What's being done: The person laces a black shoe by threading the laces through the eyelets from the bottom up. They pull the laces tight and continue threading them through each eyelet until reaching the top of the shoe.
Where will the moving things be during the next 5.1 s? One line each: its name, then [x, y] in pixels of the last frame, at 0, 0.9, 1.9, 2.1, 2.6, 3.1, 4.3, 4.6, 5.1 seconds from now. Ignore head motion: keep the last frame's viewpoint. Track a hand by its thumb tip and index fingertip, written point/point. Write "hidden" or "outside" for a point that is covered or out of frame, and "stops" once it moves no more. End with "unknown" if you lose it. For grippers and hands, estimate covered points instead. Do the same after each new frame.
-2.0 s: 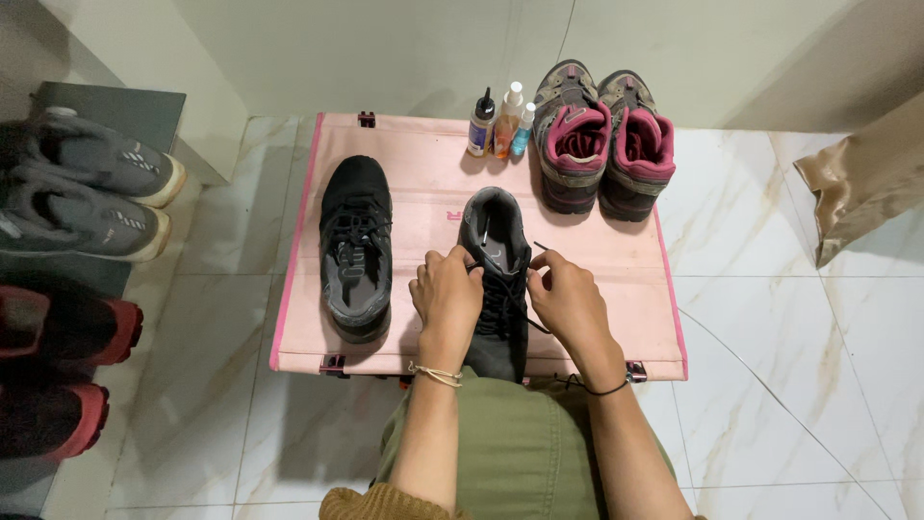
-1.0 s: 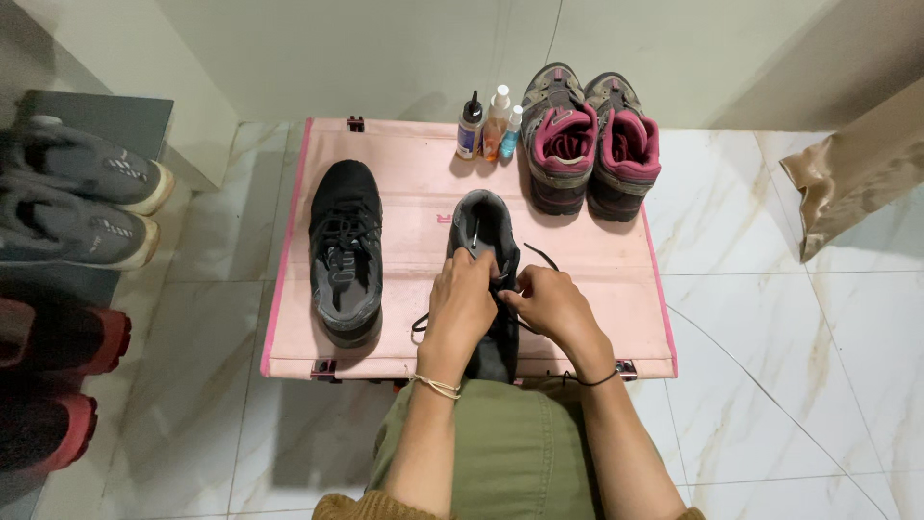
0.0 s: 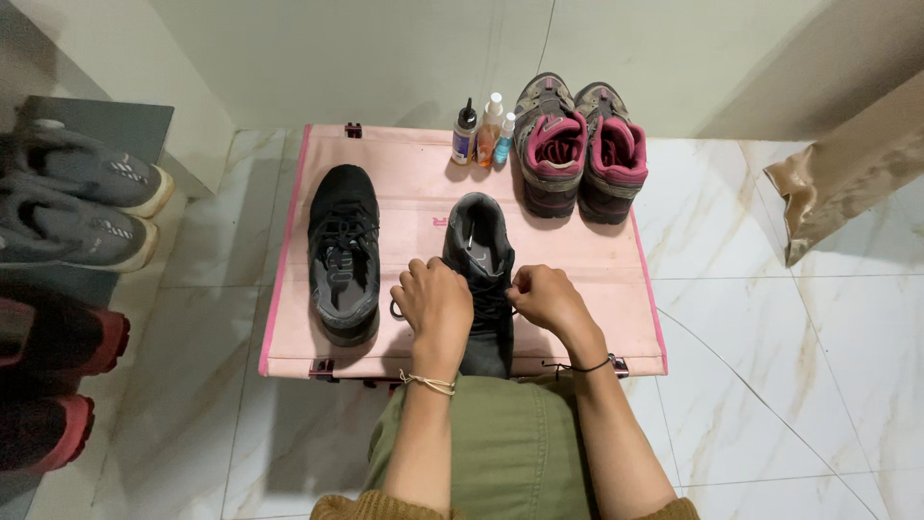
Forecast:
left hand: [452, 276]/[440, 276] [487, 287]/[490, 281] [486, 284]/[480, 265] [492, 284]/[486, 270] [489, 269]/[481, 272] [492, 276]/[484, 275] [505, 277]/[490, 272] [498, 279]/[482, 279] [480, 292]/[477, 287]

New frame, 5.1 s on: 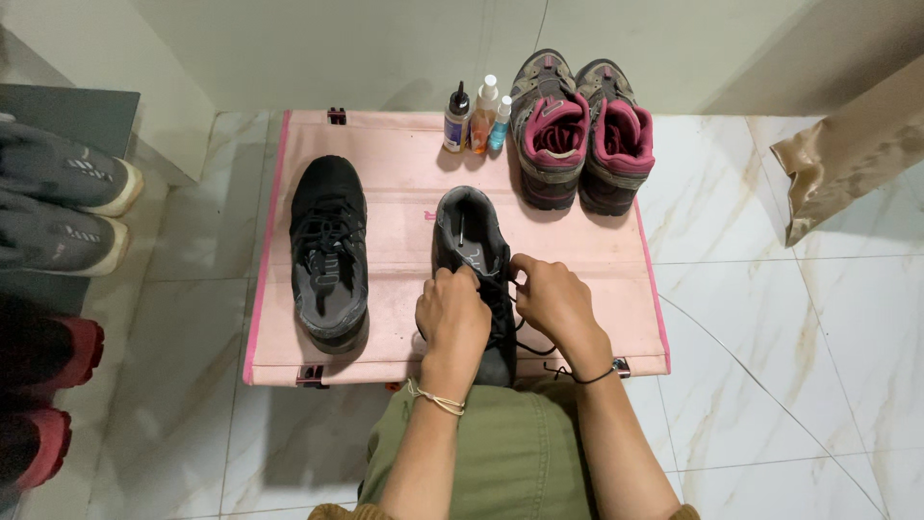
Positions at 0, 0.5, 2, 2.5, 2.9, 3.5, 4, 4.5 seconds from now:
left hand: [475, 295]/[472, 289] [483, 292]/[489, 281] [477, 292]/[474, 292] [476, 293]/[477, 299] [475, 291]/[472, 292] [465, 285]/[448, 278] [462, 282]/[448, 279] [445, 281]/[445, 282]

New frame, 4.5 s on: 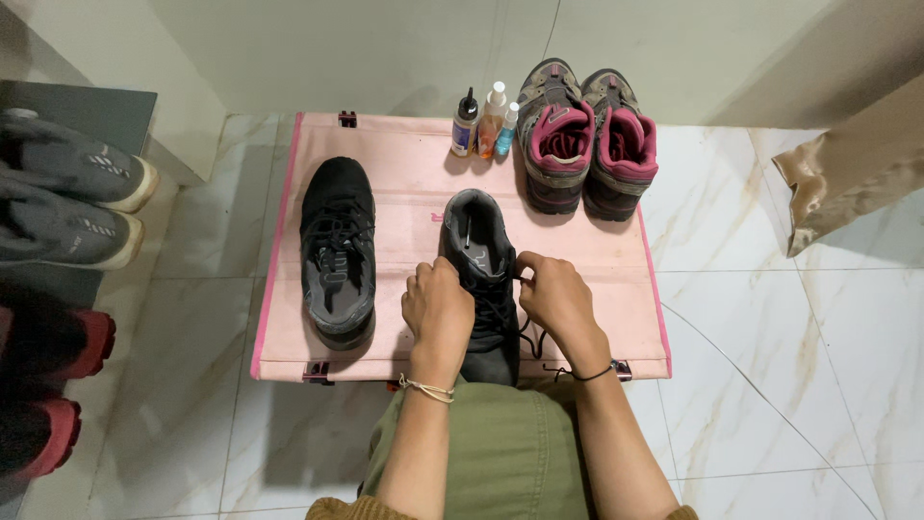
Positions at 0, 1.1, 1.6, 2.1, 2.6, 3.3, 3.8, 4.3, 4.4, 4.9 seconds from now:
black shoelace: [497, 300] [496, 303] [482, 298] stops
left hand: [452, 282]/[452, 283] [476, 256]/[468, 272] [450, 236]/[459, 235] [445, 248]/[407, 222] [468, 286]/[456, 287] [472, 304]/[471, 317] [458, 286]/[457, 285] [455, 311]/[453, 280] [456, 310]/[447, 274] [450, 280]/[459, 223]
right hand: [529, 285]/[516, 277] [538, 289]/[521, 282] [502, 279]/[494, 273] [472, 300]/[477, 294] [478, 319]/[483, 316] [477, 299]/[478, 299] [484, 295]/[477, 290] [484, 292]/[470, 283] [483, 293]/[468, 284] [466, 294]/[468, 292]

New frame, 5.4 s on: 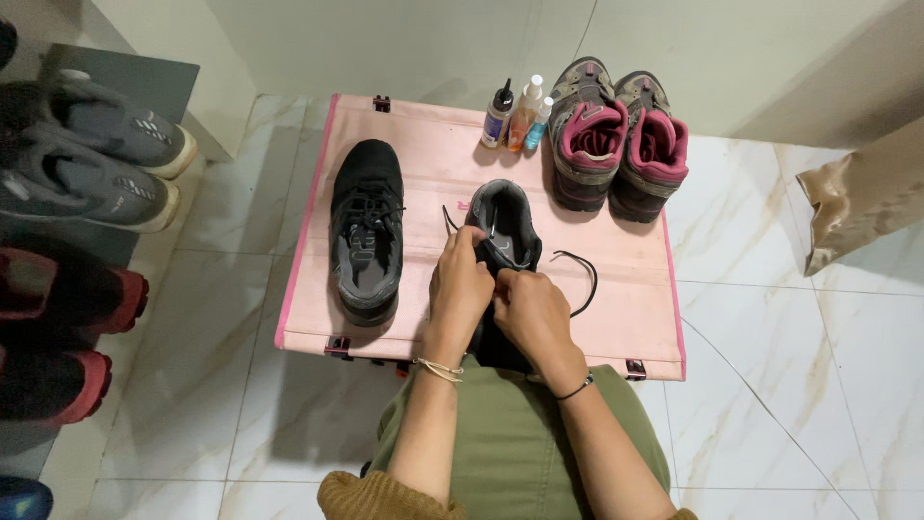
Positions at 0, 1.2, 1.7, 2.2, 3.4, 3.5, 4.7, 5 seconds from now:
left hand: [479, 265]/[482, 241] [491, 259]/[487, 238] [492, 246]/[444, 216] [486, 255]/[480, 234] [480, 265]/[484, 271] [481, 267]/[484, 272] [474, 274]/[483, 268] [484, 270]/[484, 266]
right hand: [500, 296]/[501, 298] [500, 327]/[501, 321] [498, 286]/[501, 286] [503, 268]/[511, 251] [549, 262]/[538, 247] [522, 274]/[528, 274] [526, 282]/[536, 282] [527, 283]/[536, 283]

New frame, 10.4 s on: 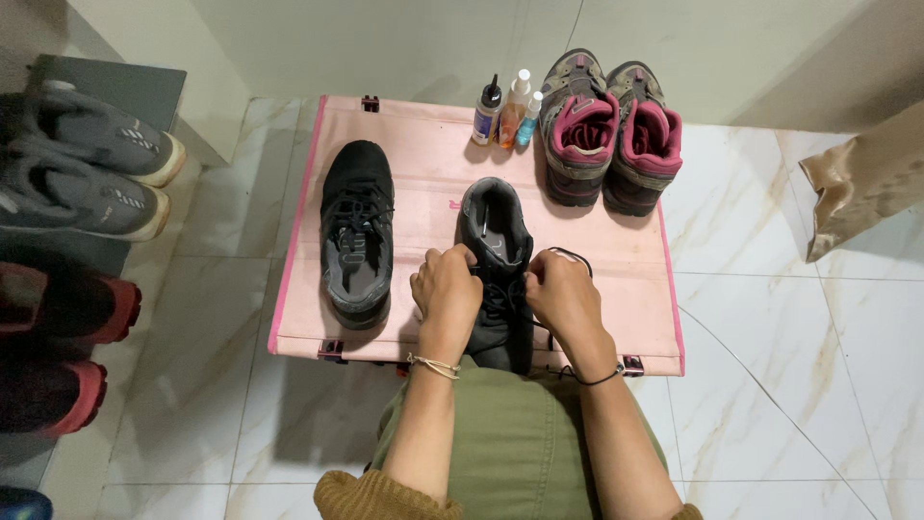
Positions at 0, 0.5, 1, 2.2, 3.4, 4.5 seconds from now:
black sneaker with grey lining: [495, 274] [494, 276] [495, 277] [497, 272] [493, 273] [475, 252]
left hand: [465, 276]/[472, 266] [469, 276]/[475, 270] [506, 286]/[481, 270] [498, 272]/[502, 267] [496, 272]/[501, 265] [466, 252]/[449, 223]
right hand: [529, 278]/[530, 278] [534, 274]/[531, 268] [522, 283]/[528, 280] [527, 291]/[531, 296] [521, 274]/[525, 279] [508, 255]/[509, 255]

